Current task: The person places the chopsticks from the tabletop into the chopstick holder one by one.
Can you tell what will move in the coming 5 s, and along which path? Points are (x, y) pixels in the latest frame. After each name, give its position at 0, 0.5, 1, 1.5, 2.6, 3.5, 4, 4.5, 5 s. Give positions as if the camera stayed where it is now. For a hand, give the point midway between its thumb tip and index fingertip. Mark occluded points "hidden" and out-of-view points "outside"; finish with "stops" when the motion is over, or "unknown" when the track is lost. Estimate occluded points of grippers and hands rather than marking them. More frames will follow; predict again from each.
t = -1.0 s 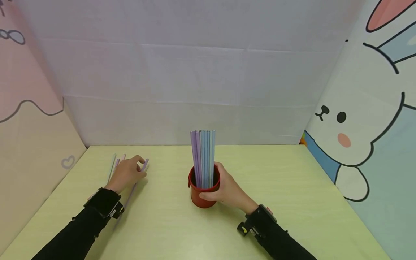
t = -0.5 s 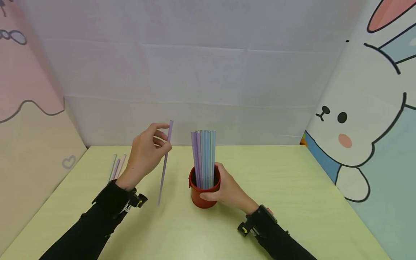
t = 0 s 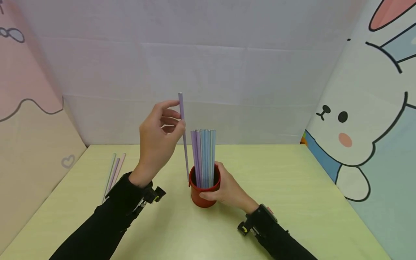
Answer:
purple straw-like chopstick: (185, 138) (197, 152) (199, 163) hidden hidden hidden hidden hidden hidden
pink straw-like chopstick: (114, 182) (114, 182) (114, 182) (114, 182) hidden (125, 157) (127, 186) (153, 165) (188, 143)
left hand: (179, 113) (194, 127) (195, 142) (188, 143) (130, 166) (126, 170) (134, 173) (156, 149) (186, 133)

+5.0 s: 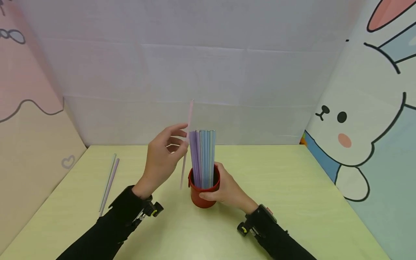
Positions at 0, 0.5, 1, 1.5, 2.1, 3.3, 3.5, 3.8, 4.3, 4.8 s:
pink straw-like chopstick: (187, 144) (197, 141) (196, 156) (197, 162) hidden hidden hidden hidden hidden hidden
purple straw-like chopstick: (109, 189) (109, 189) (109, 189) (109, 189) hidden (114, 191) (116, 192) (132, 181) (167, 148) (198, 145)
left hand: (185, 134) (193, 135) (193, 148) (187, 151) (144, 154) (119, 175) (124, 175) (137, 163) (166, 136) (194, 133)

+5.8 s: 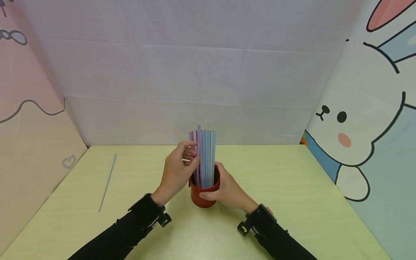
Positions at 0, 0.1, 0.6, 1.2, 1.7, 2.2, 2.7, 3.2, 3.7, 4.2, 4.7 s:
pale blue-green straw-like chopstick: (107, 183) (107, 183) (107, 183) (107, 183) (107, 183) (109, 183) (118, 183) (147, 151) (183, 138) (194, 153) hidden
left hand: (197, 151) (197, 152) (181, 147) (132, 158) (113, 172) (108, 180) (121, 177) (146, 149) (181, 141) (193, 152) unknown

